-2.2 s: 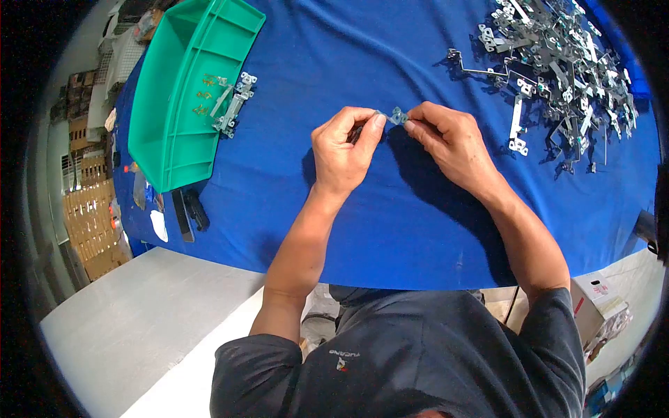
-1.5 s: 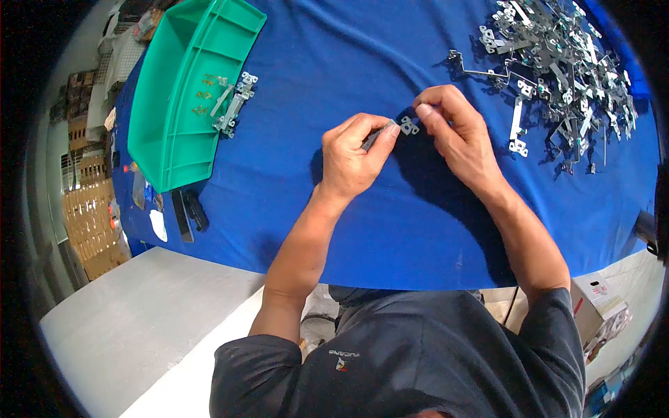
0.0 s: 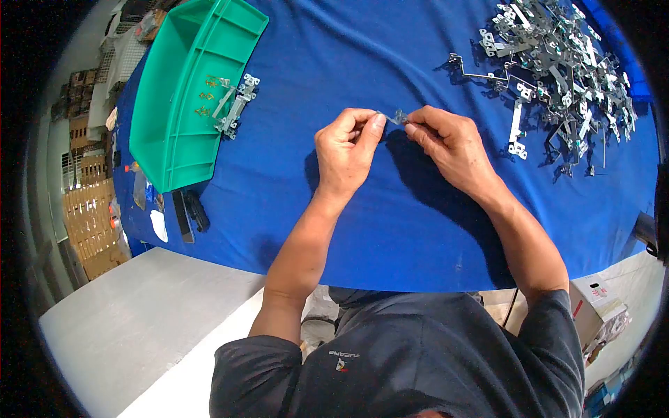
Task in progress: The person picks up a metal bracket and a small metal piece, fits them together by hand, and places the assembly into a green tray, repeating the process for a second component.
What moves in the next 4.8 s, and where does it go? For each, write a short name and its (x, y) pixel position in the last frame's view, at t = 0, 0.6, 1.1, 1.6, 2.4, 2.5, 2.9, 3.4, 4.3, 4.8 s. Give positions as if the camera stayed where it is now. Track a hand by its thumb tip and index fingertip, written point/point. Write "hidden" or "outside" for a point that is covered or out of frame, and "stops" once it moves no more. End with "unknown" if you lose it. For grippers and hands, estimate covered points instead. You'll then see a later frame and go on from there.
metal hinge bracket: (378, 118) (389, 129) (378, 117) (380, 119) (380, 116) (379, 116) (382, 128) (380, 120) (374, 133) (375, 137)
small thin metal pin: (406, 122) (417, 107) (407, 121) (407, 122) (406, 122) (406, 122) (403, 122) (405, 126) (402, 117) (406, 118)
left hand: (379, 118)/(379, 116) (394, 126)/(391, 124) (379, 117)/(377, 118) (382, 120)/(379, 121) (378, 118)/(378, 118) (379, 119)/(377, 120) (390, 125)/(388, 121) (376, 119)/(380, 107) (369, 115)/(375, 93) (375, 119)/(383, 109)
right hand: (409, 129)/(414, 127) (421, 112)/(419, 107) (412, 127)/(415, 124) (412, 126)/(413, 123) (411, 129)/(413, 125) (411, 129)/(413, 124) (410, 129)/(412, 121) (412, 132)/(416, 121) (409, 127)/(411, 127) (413, 125)/(414, 123)

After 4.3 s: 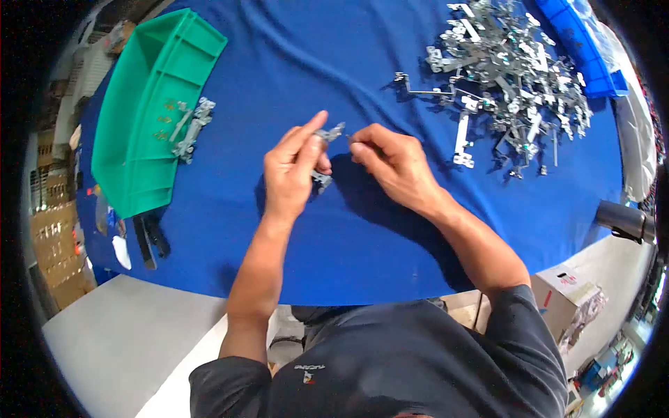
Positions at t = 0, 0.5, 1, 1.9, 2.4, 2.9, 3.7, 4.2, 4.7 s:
metal hinge bracket: (322, 155) (323, 159) (331, 145) (329, 144) (339, 156) (330, 146) (329, 144) (339, 152) (322, 138)
left hand: (317, 138)/(322, 116) (323, 141)/(331, 131) (329, 144)/(332, 133) (326, 143)/(328, 134) (345, 158)/(344, 148) (328, 146)/(330, 138) (327, 145)/(329, 137) (342, 155)/(341, 146) (321, 138)/(322, 130)
right hand: (355, 147)/(357, 146) (358, 144)/(360, 142) (358, 145)/(358, 144) (357, 144)/(355, 146) (363, 134)/(358, 138) (357, 147)/(354, 148) (357, 144)/(355, 149) (359, 140)/(354, 144) (356, 145)/(356, 150)

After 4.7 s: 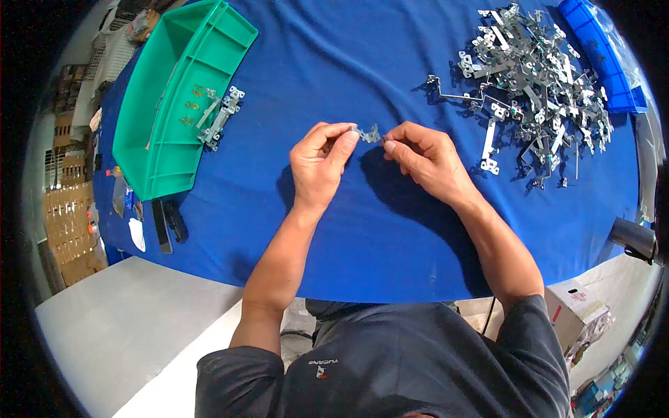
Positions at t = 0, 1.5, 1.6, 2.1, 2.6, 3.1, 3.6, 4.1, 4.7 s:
metal hinge bracket: (353, 135) (357, 137) (358, 139) (367, 148) (230, 99) (228, 121) stops
small thin metal pin: (383, 139) (384, 142) (385, 141) (397, 128) hidden hidden hidden hidden hidden
left hand: (353, 134)/(354, 127) (360, 138)/(357, 130) (362, 140)/(357, 134) (372, 147)/(367, 142) (231, 106)/(215, 95) unknown
right hand: (387, 144)/(386, 148) (385, 148)/(388, 147) (386, 148)/(388, 146) (402, 128)/(398, 128) (387, 148)/(390, 142) (386, 151)/(390, 145) (386, 152)/(390, 148) (381, 152)/(384, 147) (381, 168)/(385, 155)

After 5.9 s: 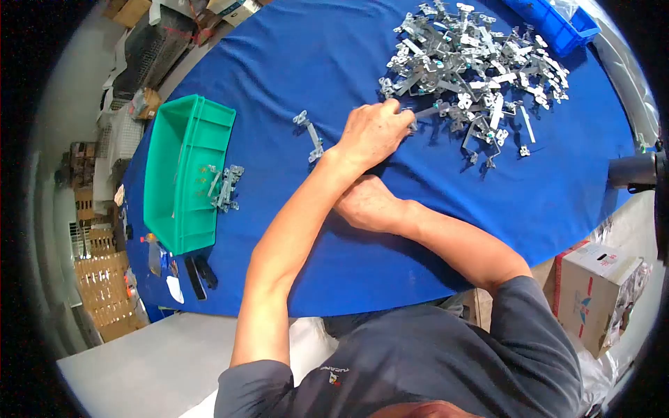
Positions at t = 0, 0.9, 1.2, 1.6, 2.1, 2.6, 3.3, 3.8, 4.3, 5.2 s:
metal hinge bracket: hidden (289, 152) (317, 140) (312, 157) (310, 196) (311, 190) (312, 182) (311, 182) (321, 189) (310, 186)
metal hinge bracket: (424, 113) (346, 121) stops
left hand: (406, 133)/(402, 124) (293, 148)/(285, 132) (327, 144)/(319, 126) (325, 159)/(317, 146) (308, 178)/(309, 161) (305, 179)/(308, 166) (308, 180)/(311, 168) (317, 186)/(311, 171) (328, 194)/(321, 182) (318, 190)/(308, 179)
right hand: (337, 203)/(330, 194) (335, 205)/(340, 200) (335, 209)/(339, 204) (331, 204)/(336, 198) (333, 182)/(332, 178) (336, 173)/(340, 170) (332, 182)/(331, 180) (333, 183)/(333, 178) (334, 174)/(333, 177) (335, 183)/(335, 184)

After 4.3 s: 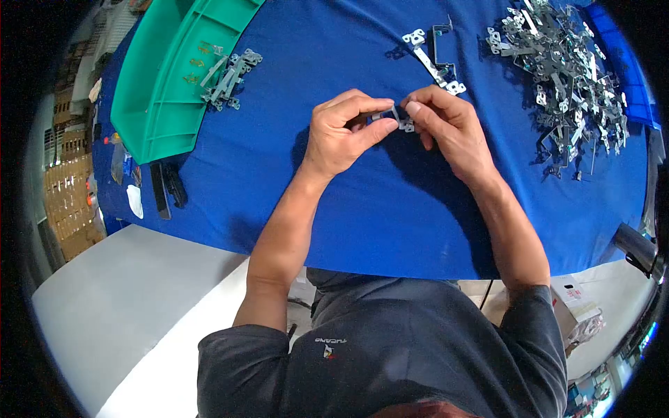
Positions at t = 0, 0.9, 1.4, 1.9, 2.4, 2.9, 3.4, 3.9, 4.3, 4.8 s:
metal hinge bracket: (384, 114) (368, 105) (366, 106) (380, 120) (366, 106) (365, 109) (376, 118) (378, 124) (362, 105) (357, 102)
left hand: (393, 124)/(389, 105) (383, 115)/(374, 95) (382, 118)/(375, 96) (391, 131)/(387, 110) (384, 118)/(374, 98) (378, 110)/(378, 103) (384, 120)/(387, 113) (387, 128)/(390, 119) (367, 108)/(372, 98) (363, 105)/(368, 96)
right hand: (414, 103)/(403, 105) (404, 114)/(399, 114) (403, 115)/(400, 114) (408, 108)/(399, 106) (403, 113)/(400, 113) (409, 111)/(396, 104) (405, 114)/(400, 116) (408, 112)/(406, 110) (404, 113)/(400, 109) (400, 114)/(397, 114)

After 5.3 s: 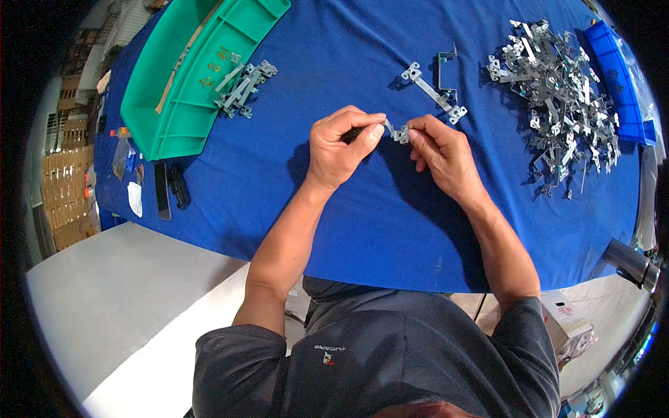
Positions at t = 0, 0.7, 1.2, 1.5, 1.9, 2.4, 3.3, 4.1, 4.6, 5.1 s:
small thin metal pin: (407, 130) (407, 127) (408, 129) (403, 131) (404, 131) (404, 123) (404, 131) (418, 120) (406, 128) (416, 119)
left hand: (378, 128)/(382, 119) (374, 126)/(379, 118) (381, 129)/(384, 121) (389, 137)/(392, 131) (377, 127)/(380, 118) (385, 133)/(388, 125) (382, 121)/(380, 111) (391, 131)/(386, 118) (388, 127)/(383, 111) (395, 136)/(389, 119)
right hand: (409, 131)/(403, 133) (413, 128)/(407, 131) (408, 134)/(403, 134) (411, 133)/(403, 132) (410, 132)/(404, 132) (412, 127)/(403, 128) (406, 136)/(404, 137) (420, 122)/(415, 124) (407, 134)/(405, 131) (420, 122)/(416, 120)

